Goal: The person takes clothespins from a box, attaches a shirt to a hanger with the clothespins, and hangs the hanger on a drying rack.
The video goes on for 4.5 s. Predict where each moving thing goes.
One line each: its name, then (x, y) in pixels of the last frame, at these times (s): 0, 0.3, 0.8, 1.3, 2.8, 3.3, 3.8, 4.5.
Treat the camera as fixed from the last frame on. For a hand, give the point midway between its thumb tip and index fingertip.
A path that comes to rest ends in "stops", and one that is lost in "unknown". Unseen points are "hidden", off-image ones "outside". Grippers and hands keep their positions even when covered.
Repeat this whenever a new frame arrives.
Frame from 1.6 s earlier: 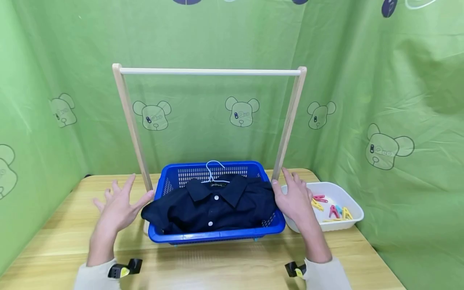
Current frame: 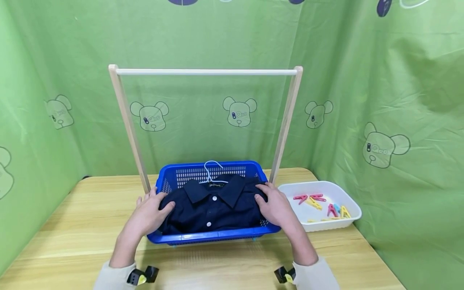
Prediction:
left hand: (183, 196) (182, 196) (182, 194) (181, 192) (182, 186) (179, 185) (177, 184) (173, 184)
right hand: (268, 188) (267, 188) (267, 188) (270, 184) (278, 181) (279, 180) stops

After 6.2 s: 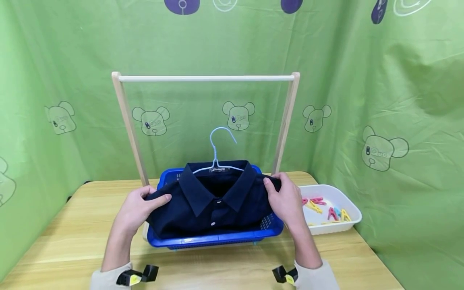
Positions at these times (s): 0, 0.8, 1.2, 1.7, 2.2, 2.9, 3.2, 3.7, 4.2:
right hand: (279, 177) (283, 174) (290, 173) (305, 174) (306, 177) (315, 174) (318, 177) (321, 192) (320, 200)

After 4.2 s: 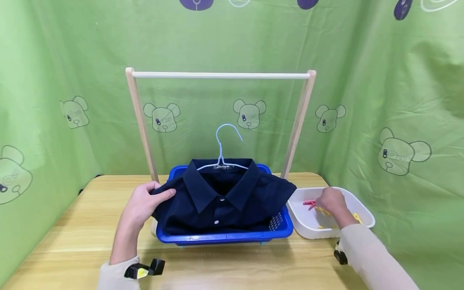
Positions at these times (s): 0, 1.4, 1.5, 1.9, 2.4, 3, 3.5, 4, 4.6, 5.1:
yellow clothespin: (323, 210) hidden hidden hidden hidden hidden (324, 210) (323, 204) (315, 193) (308, 185)
right hand: (332, 203) (330, 207) (329, 206) (326, 206) (326, 206) (326, 206) (327, 204) (327, 196) (317, 185) (312, 176)

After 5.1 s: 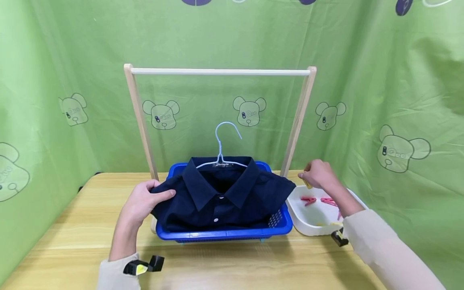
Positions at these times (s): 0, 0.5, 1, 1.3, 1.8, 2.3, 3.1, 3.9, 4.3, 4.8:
yellow clothespin: (307, 183) (300, 174) (296, 163) (291, 157) (279, 153) (266, 151) (244, 151) (228, 150) (218, 153) (204, 157)
right hand: (311, 174) (306, 168) (302, 156) (298, 152) (286, 147) (274, 145) (251, 143) (235, 144) (225, 146) (214, 151)

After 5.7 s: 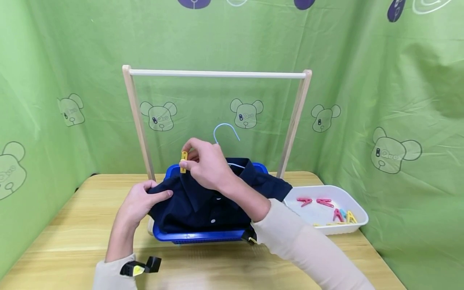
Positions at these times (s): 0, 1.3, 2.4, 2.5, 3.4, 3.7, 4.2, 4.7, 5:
yellow clothespin: (183, 162) (177, 168) (177, 172) stops
right hand: (193, 159) (189, 163) (187, 166) (187, 166) (184, 167) (184, 166) stops

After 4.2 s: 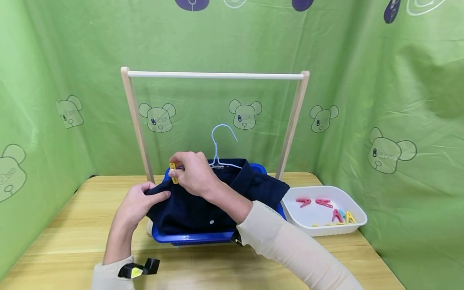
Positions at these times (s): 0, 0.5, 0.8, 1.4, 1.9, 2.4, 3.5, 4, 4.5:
right hand: (181, 167) (181, 166) (181, 164) (186, 158) (193, 157) (199, 157) (218, 155) (228, 152) (238, 151)

